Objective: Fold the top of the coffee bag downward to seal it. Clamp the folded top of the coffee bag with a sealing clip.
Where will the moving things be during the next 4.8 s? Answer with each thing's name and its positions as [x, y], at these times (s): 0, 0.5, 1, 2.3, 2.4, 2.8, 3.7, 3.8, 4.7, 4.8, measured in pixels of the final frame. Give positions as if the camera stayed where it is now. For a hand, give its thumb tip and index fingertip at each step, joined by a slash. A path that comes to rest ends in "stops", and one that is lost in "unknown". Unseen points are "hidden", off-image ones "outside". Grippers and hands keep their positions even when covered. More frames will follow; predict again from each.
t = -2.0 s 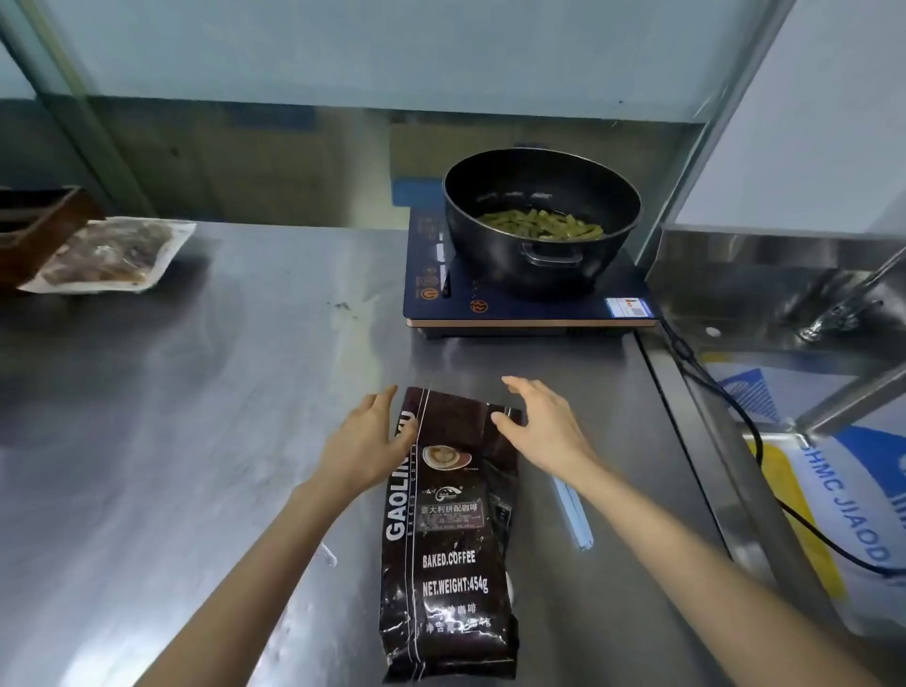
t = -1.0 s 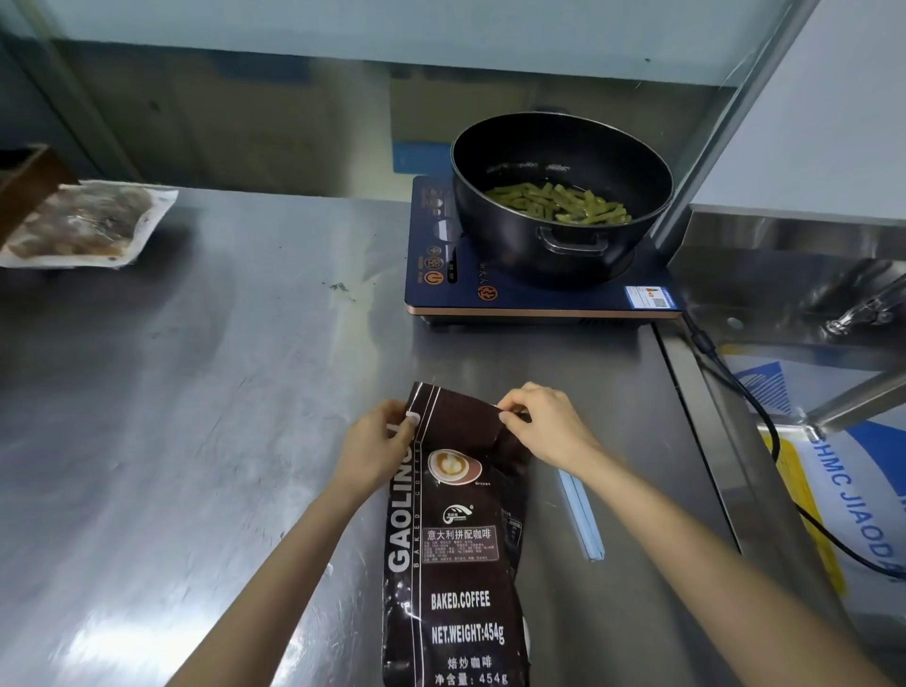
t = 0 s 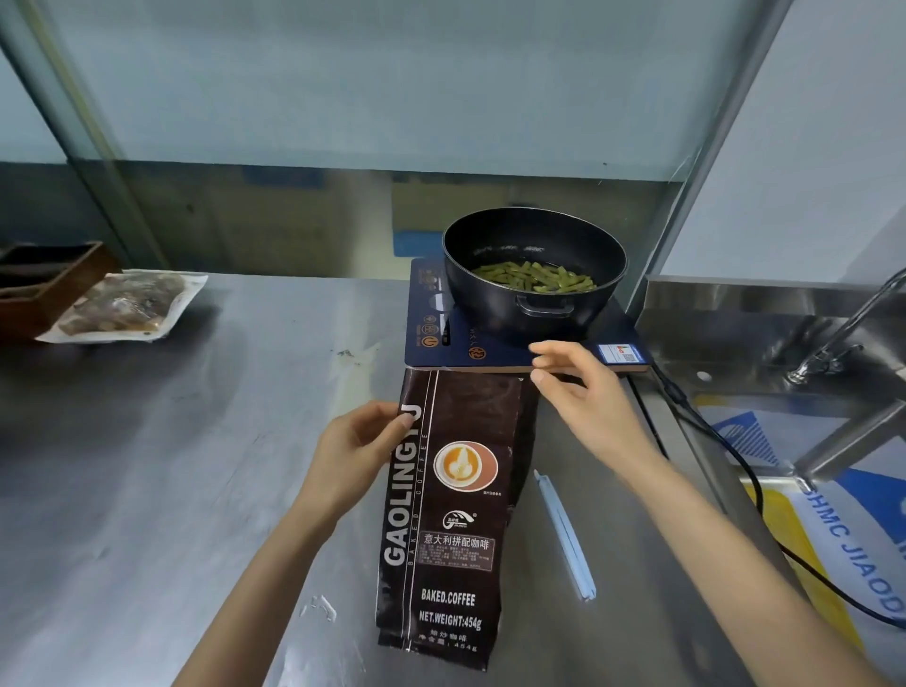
dark brown coffee bag: [453, 513] [455, 513] [475, 515] [474, 537] [474, 538] [475, 545] stops
light blue sealing clip: [565, 535] [565, 535] [565, 535] [565, 535] [565, 535] [565, 535] [565, 535] [563, 527] [545, 431] [530, 433]
left hand: [411, 412]/[423, 417] [416, 422]/[429, 411] [426, 429]/[433, 429] [426, 451]/[439, 427] [427, 458]/[433, 421] [434, 471]/[440, 456] [423, 475]/[424, 447] [424, 473]/[421, 444] [424, 456]/[427, 462] [425, 456]/[431, 454]
right hand: [530, 375]/[524, 347] [495, 456]/[502, 427] [523, 442]/[514, 429] [520, 478]/[516, 427] [518, 482]/[523, 423] [517, 492]/[524, 439] [554, 521]/[569, 497] [552, 528]/[569, 504] [555, 442]/[539, 417] [542, 442]/[524, 414]

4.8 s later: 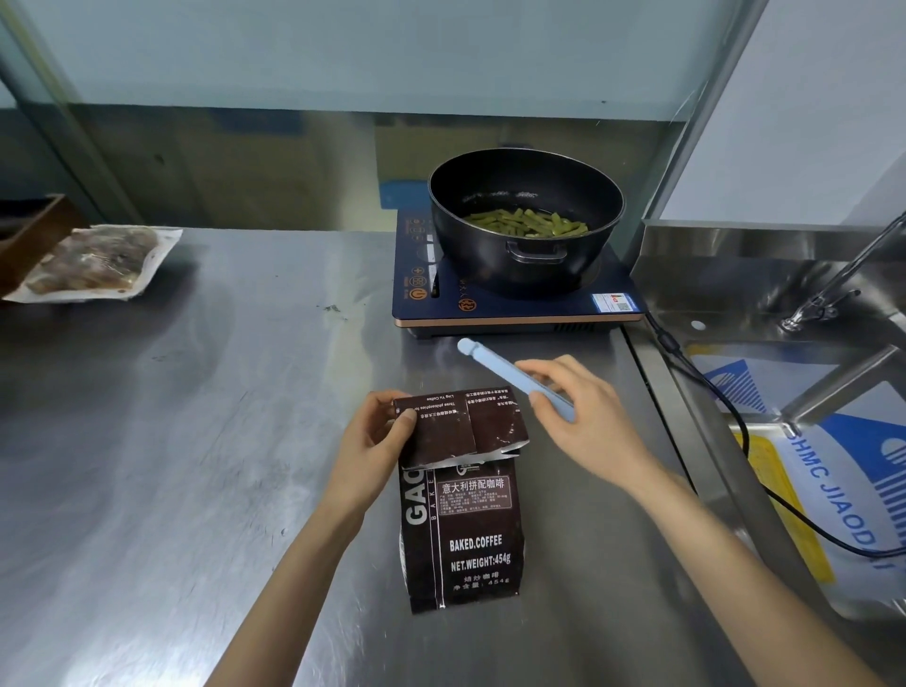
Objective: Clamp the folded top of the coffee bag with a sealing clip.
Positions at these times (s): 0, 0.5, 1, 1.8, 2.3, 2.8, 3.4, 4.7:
dark brown coffee bag: [462, 499] [463, 511] [466, 516] [466, 514] [470, 517] [474, 518] stops
light blue sealing clip: [518, 378] [474, 414] [475, 420] [531, 405] [545, 414] [477, 418] [450, 431] [438, 432]
left hand: [412, 407]/[419, 405] [431, 391]/[447, 387] [426, 384]/[457, 390] [436, 416]/[435, 373] [428, 430]/[435, 416] [427, 432]/[436, 394] [428, 429]/[420, 401] [425, 423]/[442, 418]
right hand: [532, 391]/[514, 363] [495, 422]/[476, 393] [495, 421]/[474, 390] [571, 418]/[559, 417] [582, 417]/[568, 411] [539, 414]/[524, 415] [508, 420]/[497, 405] [438, 423]/[437, 408]

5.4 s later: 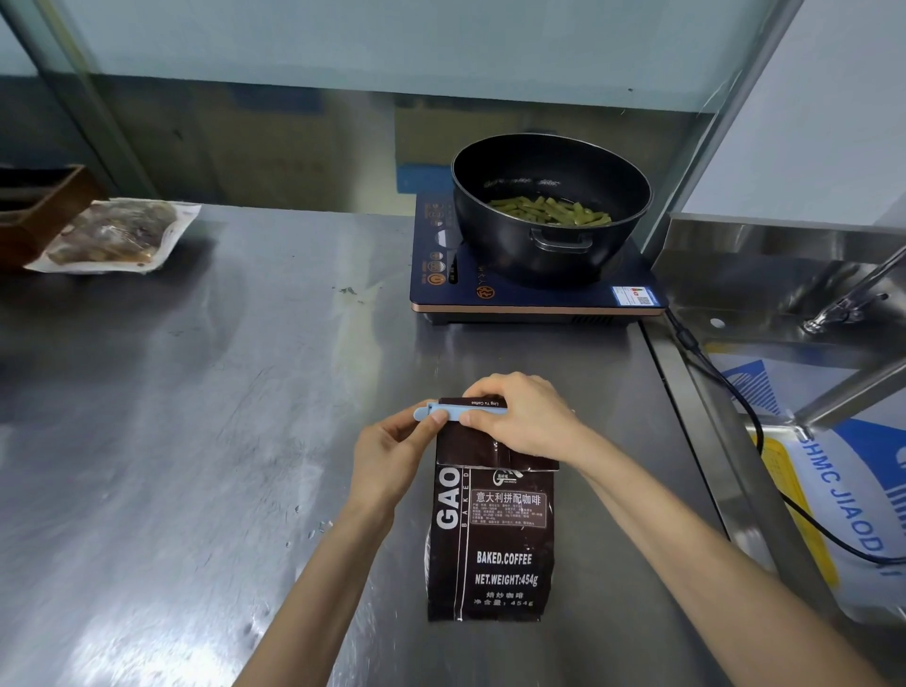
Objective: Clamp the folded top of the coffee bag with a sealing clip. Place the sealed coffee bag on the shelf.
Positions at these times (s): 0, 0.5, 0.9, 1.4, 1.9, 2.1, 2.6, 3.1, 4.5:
dark brown coffee bag: [491, 510] [490, 509] [486, 508] [487, 513] [482, 509] [494, 495] [635, 566] outside hidden
light blue sealing clip: [484, 412] [480, 409] [473, 405] [474, 405] [474, 407] [495, 400] [669, 447] outside hidden
left hand: [442, 410]/[448, 397] [438, 421]/[446, 400] [429, 425]/[433, 417] [438, 458]/[433, 433] [440, 488]/[437, 493] [450, 484]/[445, 487] [578, 527]/[580, 529] outside unknown
right hand: [458, 406]/[458, 393] [492, 392]/[491, 358] [531, 453]/[536, 447] [522, 473]/[519, 476] [524, 478]/[520, 481] [542, 479]/[540, 483] [707, 566]/[718, 587] outside unknown

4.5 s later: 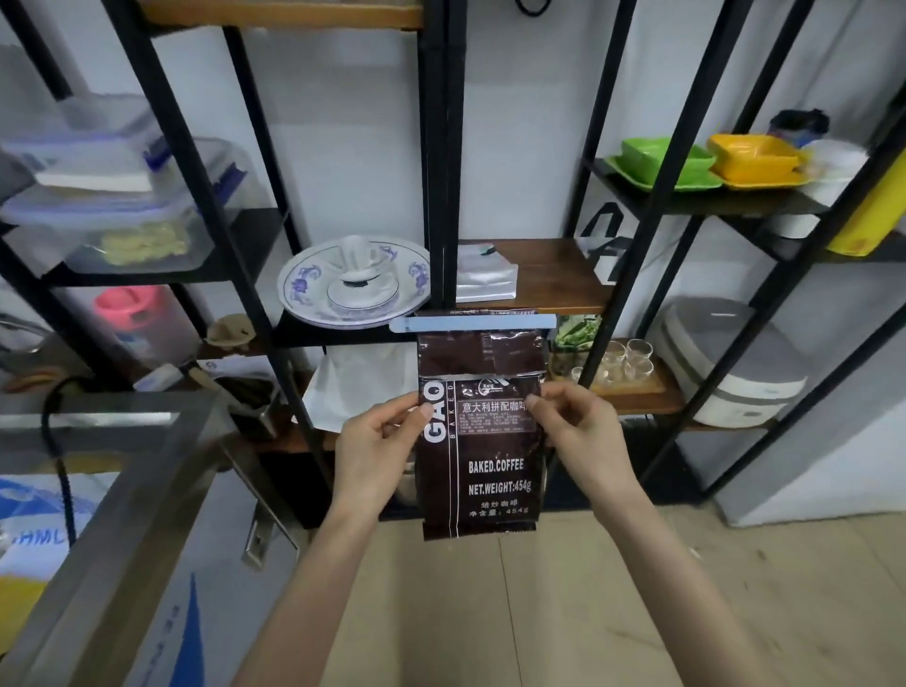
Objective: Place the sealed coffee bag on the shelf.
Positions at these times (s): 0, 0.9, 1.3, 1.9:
dark brown coffee bag: [481, 425] [563, 273] [562, 253] [553, 251]
light blue sealing clip: [473, 322] [550, 209] [550, 197] [545, 200]
left hand: [431, 401]/[429, 384] [530, 259]/[524, 258] [533, 236]/[524, 238] [529, 234]/[517, 227]
right hand: [528, 390]/[528, 399] [592, 248]/[591, 256] [583, 231]/[580, 237] [575, 226]/[573, 228]

